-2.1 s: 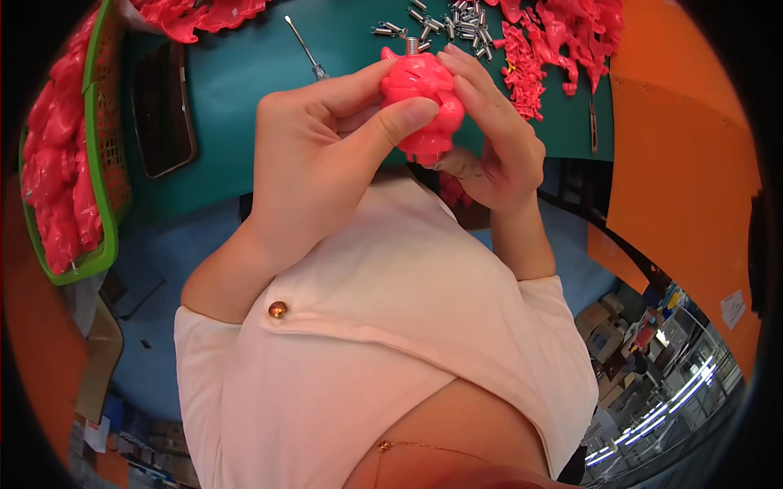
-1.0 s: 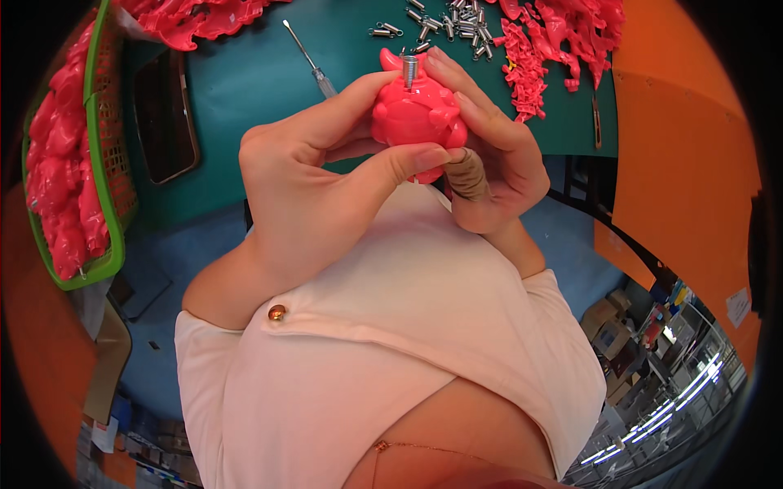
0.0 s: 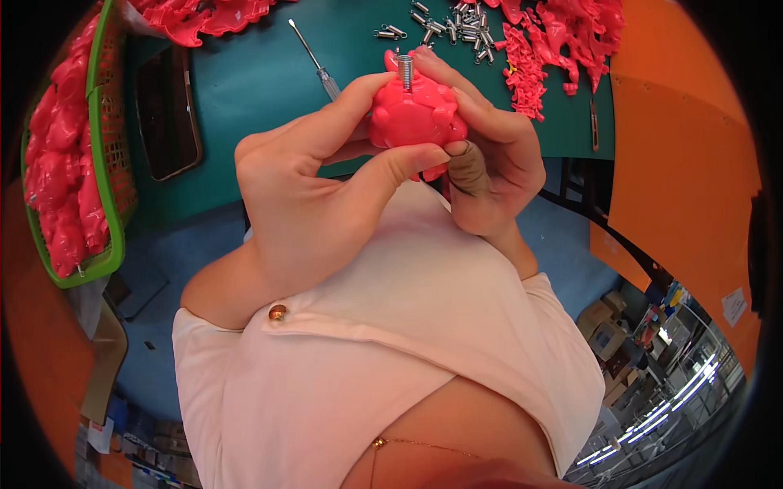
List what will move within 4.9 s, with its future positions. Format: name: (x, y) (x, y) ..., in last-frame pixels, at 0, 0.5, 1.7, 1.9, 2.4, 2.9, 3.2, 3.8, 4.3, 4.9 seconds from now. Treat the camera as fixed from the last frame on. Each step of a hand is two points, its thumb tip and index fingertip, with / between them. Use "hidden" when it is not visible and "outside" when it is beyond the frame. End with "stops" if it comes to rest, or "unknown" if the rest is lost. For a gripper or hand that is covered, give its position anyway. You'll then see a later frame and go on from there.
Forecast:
pink toy shell half with spring: (396, 117) (395, 116) (383, 123) (381, 122) (384, 109) (382, 117) (380, 122) (387, 116) (409, 134) (419, 136)
pink toy shell half: (443, 120) (444, 118) (428, 122) (427, 121) (429, 112) (429, 119) (426, 126) (434, 120) (453, 140) (463, 138)
left hand: (418, 155)/(398, 70) (413, 149)/(393, 69) (411, 153)/(394, 71) (411, 153)/(392, 72) (412, 138)/(394, 59) (406, 146)/(390, 66) (411, 153)/(397, 71) (406, 151)/(395, 66) (421, 173)/(412, 83) (420, 177)/(419, 86)
right hand: (449, 154)/(460, 97) (449, 146)/(454, 91) (437, 161)/(440, 107) (433, 158)/(439, 109) (427, 143)/(443, 91) (432, 165)/(437, 105) (434, 168)/(437, 108) (446, 146)/(435, 93) (462, 179)/(460, 119) (482, 189)/(485, 121)

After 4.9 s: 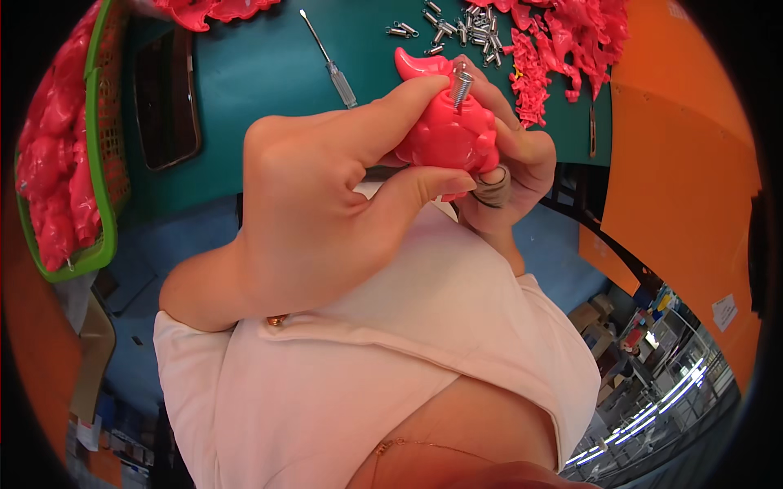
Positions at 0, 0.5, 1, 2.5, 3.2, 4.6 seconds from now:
pink toy shell half with spring: (436, 134) (393, 84) (397, 81) (426, 92) (422, 109) (309, 49)
pink toy shell half: (480, 139) (426, 90) (435, 89) (514, 93) (469, 84) (484, 85)
left hand: (432, 176)/(440, 84) (408, 97)/(393, 49) (412, 92)/(404, 61) (412, 83)/(415, 58) (416, 107)/(434, 71) (251, 52)/(298, 34)
right hand: (495, 191)/(502, 124) (407, 151)/(433, 58) (404, 152)/(442, 69) (486, 197)/(537, 79) (513, 81)/(469, 55) (469, 117)/(499, 67)

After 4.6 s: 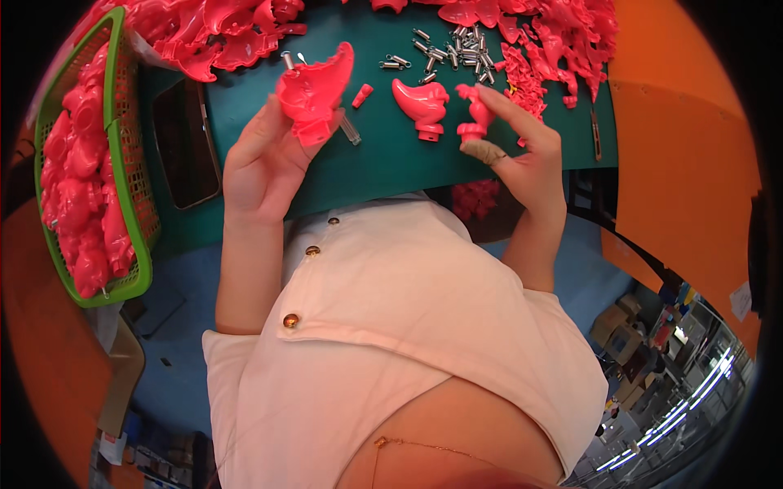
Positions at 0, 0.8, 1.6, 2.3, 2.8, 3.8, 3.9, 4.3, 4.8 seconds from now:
pink toy shell half with spring: (313, 93) (317, 104) (380, 132) (399, 149) (398, 120) (374, 125) (376, 129) (388, 126) (393, 132)
pink toy shell half: (476, 112) (462, 124) stops
pink toy shell half: hidden hidden hidden hidden hidden (515, 139) (494, 157) (469, 140) (498, 132)
small pink plastic peg: (362, 95) hidden (395, 90) (405, 118) hidden hidden hidden hidden hidden
left hand: (261, 100)/(302, 78) (274, 107)/(306, 86) (350, 124)/(375, 107) (399, 145)/(403, 117) (357, 113)/(391, 106) (338, 119)/(369, 108) (335, 120)/(369, 107) (353, 129)/(376, 109) (369, 138)/(380, 111)
right hand: (470, 141)/(492, 88) (380, 122)/(377, 107) (413, 96)/(406, 85) (418, 129)/(409, 114) (551, 35)/(552, 22) (529, 147)/(517, 110) (511, 165)/(492, 136) (470, 169)/(468, 128) (482, 165)/(507, 110)

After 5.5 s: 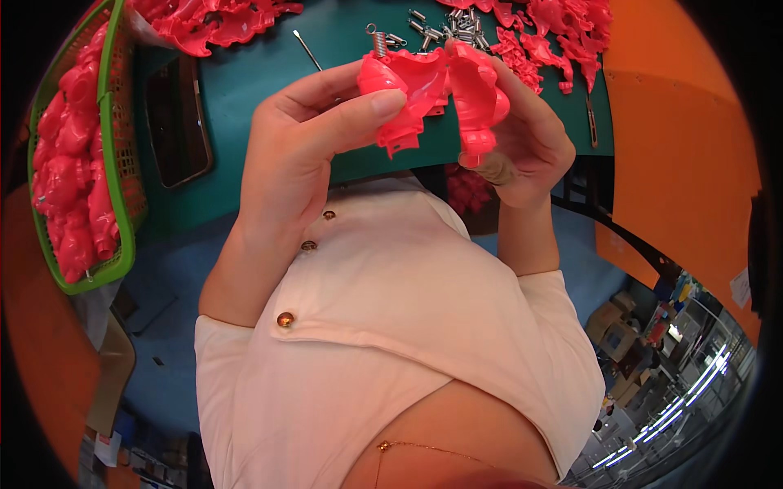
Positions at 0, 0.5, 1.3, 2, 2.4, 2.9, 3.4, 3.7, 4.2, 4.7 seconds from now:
pink toy shell half with spring: (401, 93) (404, 94) (402, 90) (431, 109) (424, 118) (402, 106) (362, 153) (359, 159) (384, 129) (375, 111)
pink toy shell half: (476, 98) (464, 100) (438, 97) (469, 113) (460, 122) (430, 107) (382, 144) (371, 149) (396, 135) (387, 117)
left hand: (388, 96)/(389, 65) (408, 101)/(390, 66) (428, 103)/(396, 59) (445, 143)/(423, 82) (426, 155)/(415, 89) (411, 164)/(394, 68) (370, 175)/(366, 117) (360, 176)/(361, 138) (370, 166)/(352, 116) (370, 163)/(339, 125)
right hand: (471, 167)/(498, 61) (452, 160)/(477, 64) (428, 144)/(447, 59) (465, 165)/(488, 84) (479, 174)/(477, 103) (458, 125)/(440, 79) (385, 173)/(385, 133) (358, 184)/(361, 151) (435, 119)/(413, 91) (412, 95)/(380, 79)

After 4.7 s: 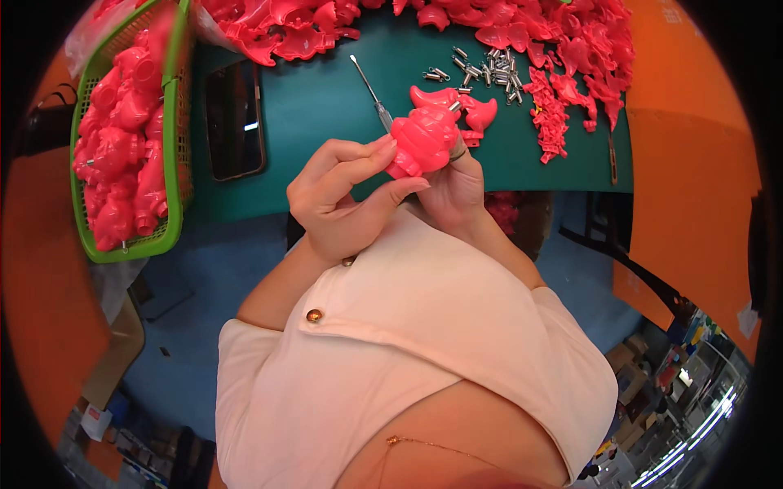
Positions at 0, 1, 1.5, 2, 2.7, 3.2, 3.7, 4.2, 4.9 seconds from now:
pink toy shell half with spring: (422, 139) (114, 144) stops
pink toy shell half: (434, 100) (434, 100) (431, 116) (409, 138) (422, 146) (428, 151) (434, 164) (439, 154) (429, 141)
small metal spring: hidden hidden hidden (473, 75) (434, 124) (426, 117) (445, 123) (439, 119) (419, 102)
small pink plastic peg: hidden hidden hidden hidden hidden hidden hidden (530, 90) (487, 114)
left hand: (414, 184)/(393, 147) (89, 98)/(79, 106) (439, 140)/(432, 90) (405, 120)/(420, 119) (423, 135)/(433, 126) (425, 131)/(436, 130) (427, 144)/(444, 140) (428, 130)/(446, 132) (410, 116)/(430, 119)
right hand: (454, 128)/(427, 111) (461, 139)/(470, 93) (436, 153)/(445, 83) (484, 79)/(488, 63) (438, 113)/(437, 115) (427, 111)/(433, 115) (445, 127)/(434, 116) (542, 93)/(545, 82) (497, 121)/(499, 102)

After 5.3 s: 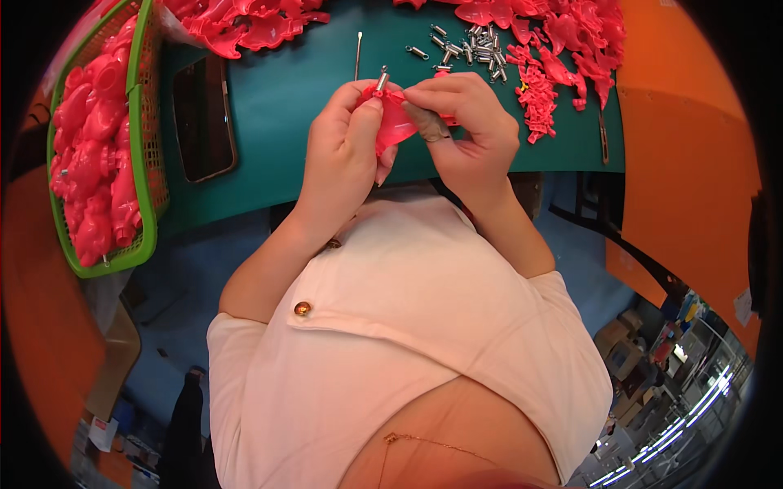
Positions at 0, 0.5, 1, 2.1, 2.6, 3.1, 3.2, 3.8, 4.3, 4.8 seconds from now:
pink toy shell half: (445, 115) (445, 115) (456, 96) (430, 99) (419, 106) (420, 90) (422, 86) (481, 90) (480, 89) (435, 103)
pink toy shell half: (390, 120) (387, 118) (354, 100) (402, 92) (404, 97) (404, 91) (397, 90) (379, 100) (406, 92) (399, 96)
small metal spring: (382, 82) (384, 83) (336, 62) (402, 54) (408, 59) (406, 54) (403, 57) (353, 60) (377, 45) (391, 48)
left hand: (378, 100)/(399, 96) (397, 95)/(394, 97) (321, 63)/(358, 66) (378, 66)/(410, 54) (381, 70)/(416, 58) (387, 70)/(417, 62) (390, 72)/(415, 63) (335, 83)/(369, 81) (368, 76)/(399, 70) (397, 89)/(404, 61)
right hand: (411, 108)/(413, 95) (410, 117)/(409, 104) (459, 125)/(468, 77) (456, 87)/(446, 86) (436, 83)/(428, 85) (410, 110)/(422, 78) (411, 116)/(431, 73) (463, 146)/(469, 64) (468, 164)/(493, 51) (436, 167)/(444, 66)

